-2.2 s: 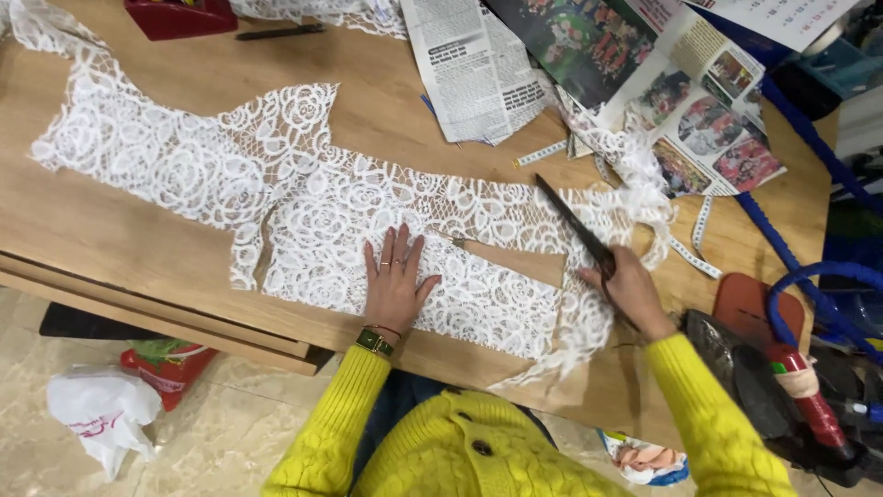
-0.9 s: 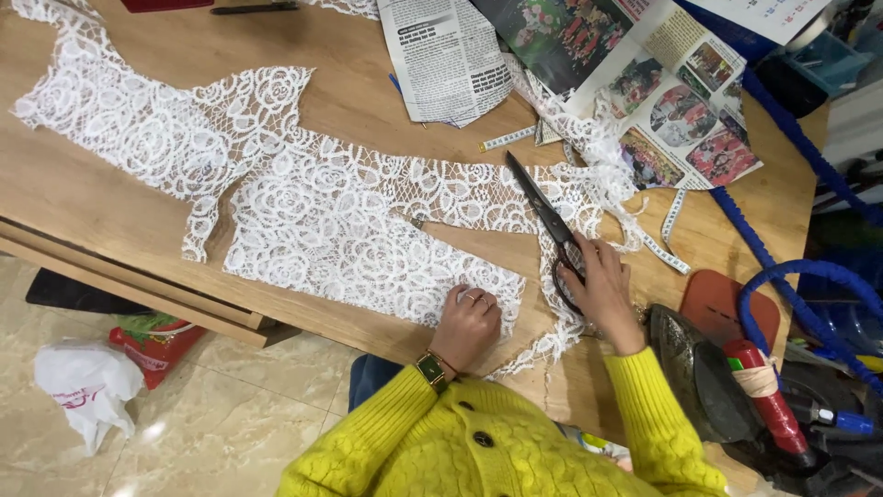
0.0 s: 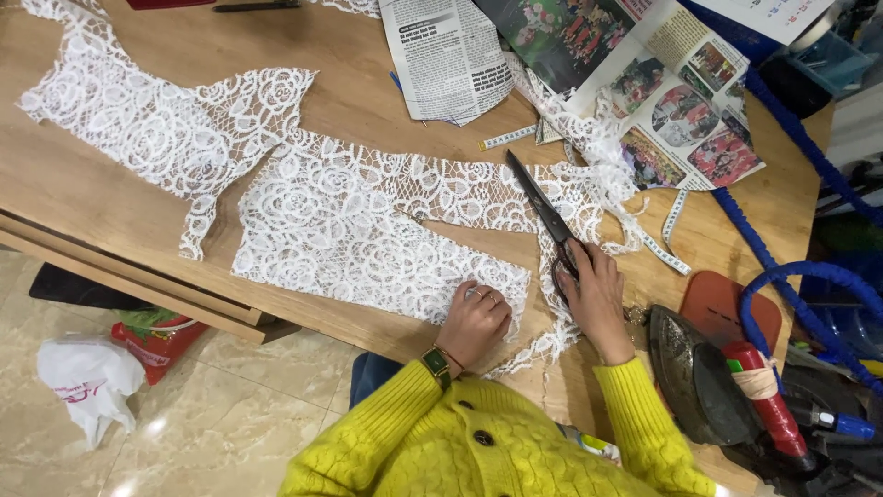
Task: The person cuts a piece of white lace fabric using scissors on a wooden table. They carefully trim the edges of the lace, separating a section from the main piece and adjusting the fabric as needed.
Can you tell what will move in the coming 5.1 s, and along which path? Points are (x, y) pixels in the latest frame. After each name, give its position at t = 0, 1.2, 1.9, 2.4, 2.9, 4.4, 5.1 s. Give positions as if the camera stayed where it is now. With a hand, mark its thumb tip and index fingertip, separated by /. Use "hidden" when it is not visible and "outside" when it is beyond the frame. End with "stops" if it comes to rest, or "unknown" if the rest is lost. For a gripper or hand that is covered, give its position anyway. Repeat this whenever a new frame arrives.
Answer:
left hand: (509, 314)/(504, 316) (417, 297)/(413, 277) (398, 273)/(388, 260) (382, 260)/(374, 249) (354, 250)/(341, 236) (344, 236)/(327, 233) (355, 245)/(332, 236)
right hand: (562, 276)/(570, 243) (505, 346)/(514, 343) (508, 359)/(515, 356) (485, 321)/(497, 321) (509, 317)/(519, 325) (516, 303)/(529, 298) (525, 306)/(519, 298)

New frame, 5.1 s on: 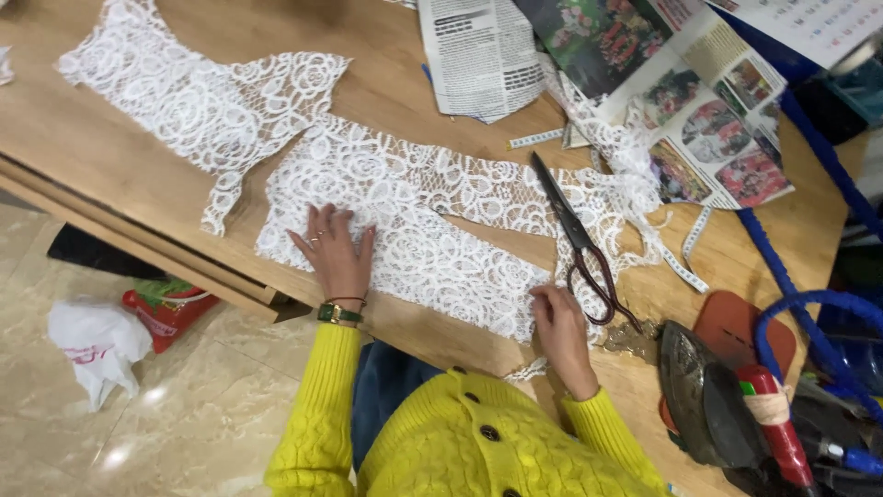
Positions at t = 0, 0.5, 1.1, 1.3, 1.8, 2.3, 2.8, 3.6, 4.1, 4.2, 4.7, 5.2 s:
large tailor's scissors: (575, 233) (575, 233) (575, 233) (575, 233) (575, 233) (575, 233) (575, 233) (575, 233) (575, 233) (575, 233) (575, 232) (596, 228)
tapered white lace panel: (393, 246) (392, 250) (390, 243) (386, 237) (383, 235) (378, 234) (381, 232) (392, 236) (397, 235) (396, 239) stops
left hand: (372, 230)/(351, 218) (374, 274)/(365, 264) (269, 245)/(264, 250) (269, 250)/(266, 253) (271, 252)/(262, 257) (328, 235)/(317, 217) (370, 240)/(364, 198) (446, 275)/(447, 264) (457, 277)/(464, 258) (458, 278)/(465, 258) (436, 275)/(438, 263) (329, 253)/(300, 234)
right hand: (535, 305)/(531, 297) (492, 311)/(493, 286) (490, 304)/(495, 286) (488, 300)/(494, 284) (494, 297)/(497, 284) (451, 263)/(455, 252) (421, 224)/(426, 195) (517, 291)/(521, 273) (539, 299)/(549, 278) (573, 292)/(580, 273) (582, 290)/(611, 250) (597, 278)/(623, 250)

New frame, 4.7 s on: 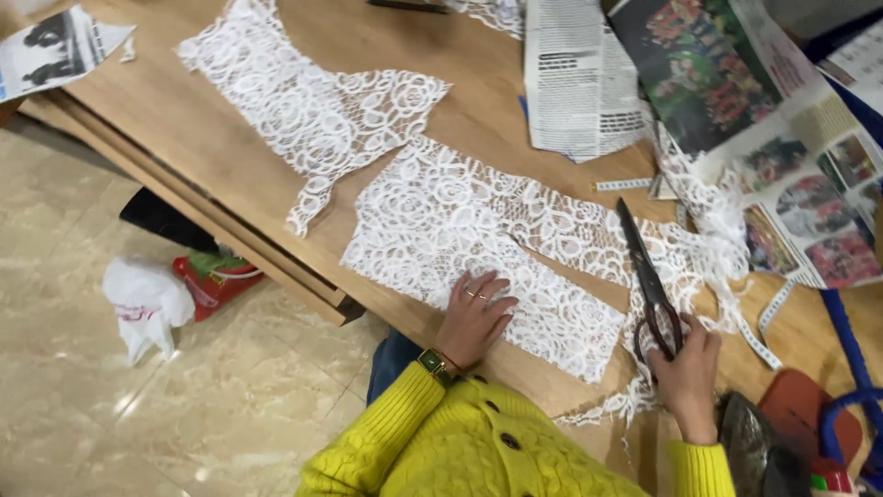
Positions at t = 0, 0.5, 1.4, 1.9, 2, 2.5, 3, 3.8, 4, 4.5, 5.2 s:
large tailor's scissors: (651, 290) (676, 290) (597, 313) (569, 292) (560, 287) (558, 296) (551, 294) (550, 297) (551, 295) (534, 271) (535, 269)
left hand: (510, 313)/(514, 302) (407, 274)/(382, 251) (491, 265)/(474, 224) stops
right hand: (654, 351)/(689, 316) (674, 344)/(704, 319) (609, 345)/(603, 311) (582, 314)/(571, 289) (573, 307)/(561, 286) (557, 320)/(557, 297) (555, 308)/(549, 291) (555, 306)/(542, 294) (556, 304)/(544, 294) (534, 281)/(527, 273) (532, 277)/(525, 276)

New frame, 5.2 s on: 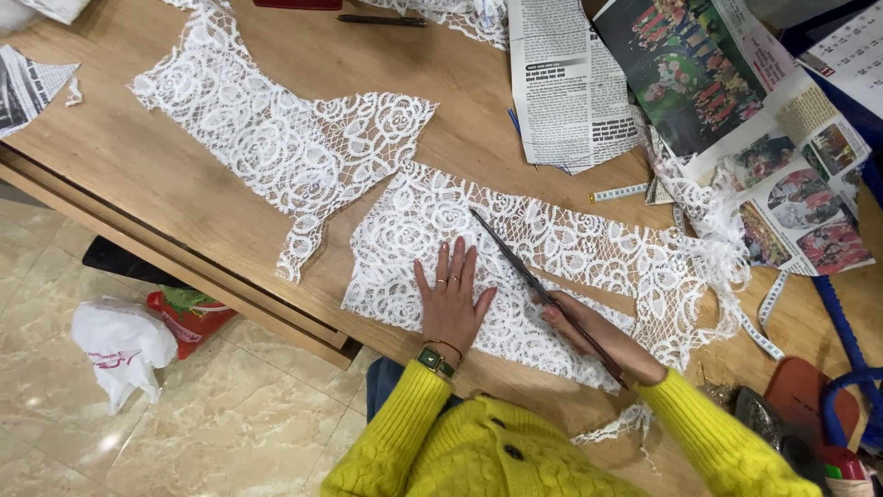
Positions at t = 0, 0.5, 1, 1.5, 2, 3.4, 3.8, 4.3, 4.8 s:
large tailor's scissors: (542, 293) (540, 287) (544, 288) (552, 285) (543, 263) (509, 239) (490, 236) (488, 236) (483, 234)
left hand: (496, 287)/(473, 249) (497, 287)/(474, 248) (496, 288)/(474, 250) (432, 252)/(404, 224) (427, 254)/(418, 231) (444, 251)/(418, 227) stops
right hand: (543, 306)/(532, 300) (541, 296)/(529, 300) (548, 297)/(536, 304) (562, 294)/(547, 287) (553, 262)/(531, 257) (507, 244)/(495, 241) (493, 239)/(484, 253) (490, 238)/(484, 256) (481, 236)/(480, 255)

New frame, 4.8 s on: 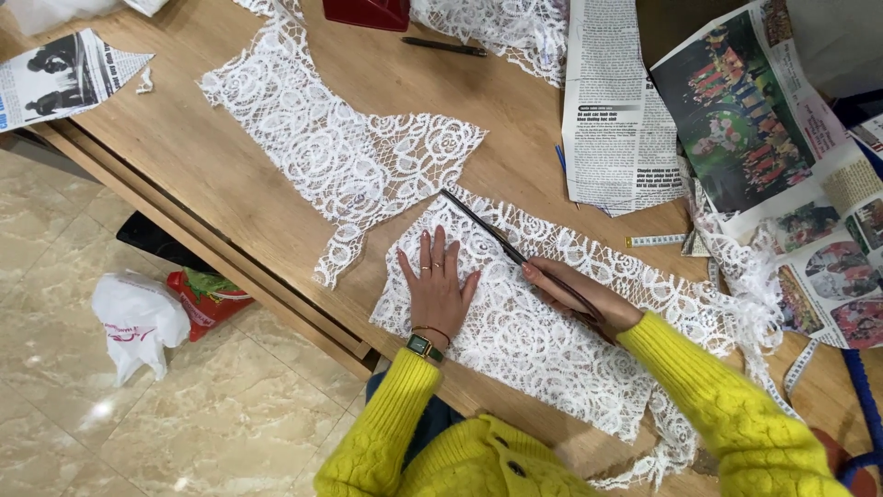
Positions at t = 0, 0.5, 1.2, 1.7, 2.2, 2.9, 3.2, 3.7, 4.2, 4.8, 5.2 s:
large tailor's scissors: (523, 262) (579, 306) (587, 400) (655, 411) (617, 391) (422, 334) (415, 308) (423, 242) (444, 247) (368, 254) (368, 260)
tapered white lace panel: (504, 322) (504, 322) (516, 333) (574, 368) (547, 372) (193, 241) outside (65, 28) stops
irregular white lace piece with pointed flaps: (333, 152) (333, 152) (333, 152) (333, 152) (333, 152) (333, 152) (333, 152) (328, 147) (362, 168) (362, 179) (349, 163)
left hand: (480, 272)/(455, 245) (477, 271)/(454, 244) (433, 283)/(414, 267) (540, 362)/(529, 336) (528, 384)/(532, 364) (109, 283)/(153, 240) outside (247, 122)/(240, 90) (294, 181)/(289, 143) (289, 202)/(289, 166) (241, 173)/(243, 156)
right hand: (523, 264)/(515, 281) (581, 339)/(576, 310) (585, 427)/(577, 401) (652, 433)/(626, 407) (612, 416)/(603, 392) (411, 358)/(423, 338) (397, 325)/(418, 315) (403, 256)/(428, 248) (424, 261)/(440, 269) (344, 259)/(369, 256) (342, 274)/(359, 267)

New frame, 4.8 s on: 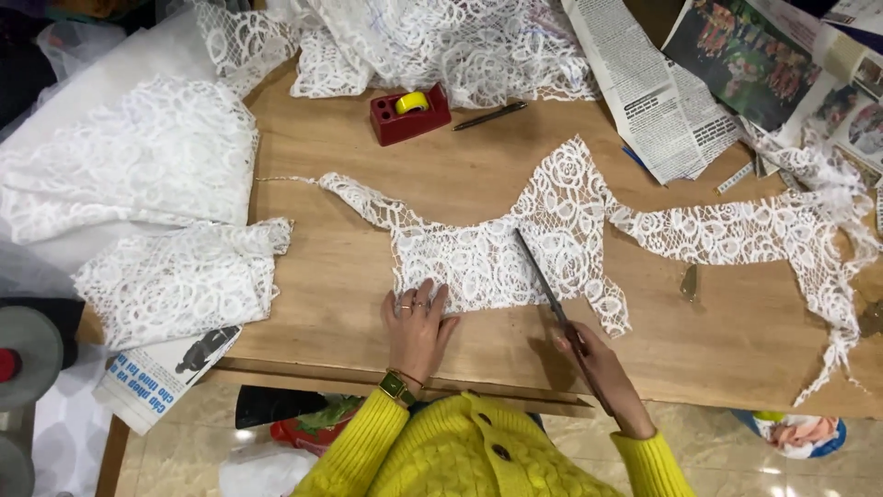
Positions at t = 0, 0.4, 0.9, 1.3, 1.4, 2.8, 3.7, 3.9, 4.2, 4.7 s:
large tailor's scissors: (563, 320) (571, 326) (580, 334) (583, 346) (583, 349) (582, 346) (583, 345) (588, 348) (563, 352) (534, 368)
left hand: (459, 314)/(444, 284) (412, 314)/(407, 299) (410, 317)/(408, 306) (502, 315)/(511, 294) (507, 313)/(516, 292) (487, 300)/(486, 283) (486, 298)/(485, 277) (466, 292)/(473, 275) (386, 310)/(379, 300) (402, 336)/(393, 329)
right hand: (558, 337)/(555, 320) (566, 350)/(558, 334) (572, 356)/(565, 341) (581, 363)/(566, 354) (580, 364)/(564, 356) (581, 361)/(559, 352) (580, 362)/(559, 352) (589, 366)/(563, 351) (579, 375)/(550, 377) (555, 392)/(530, 364)

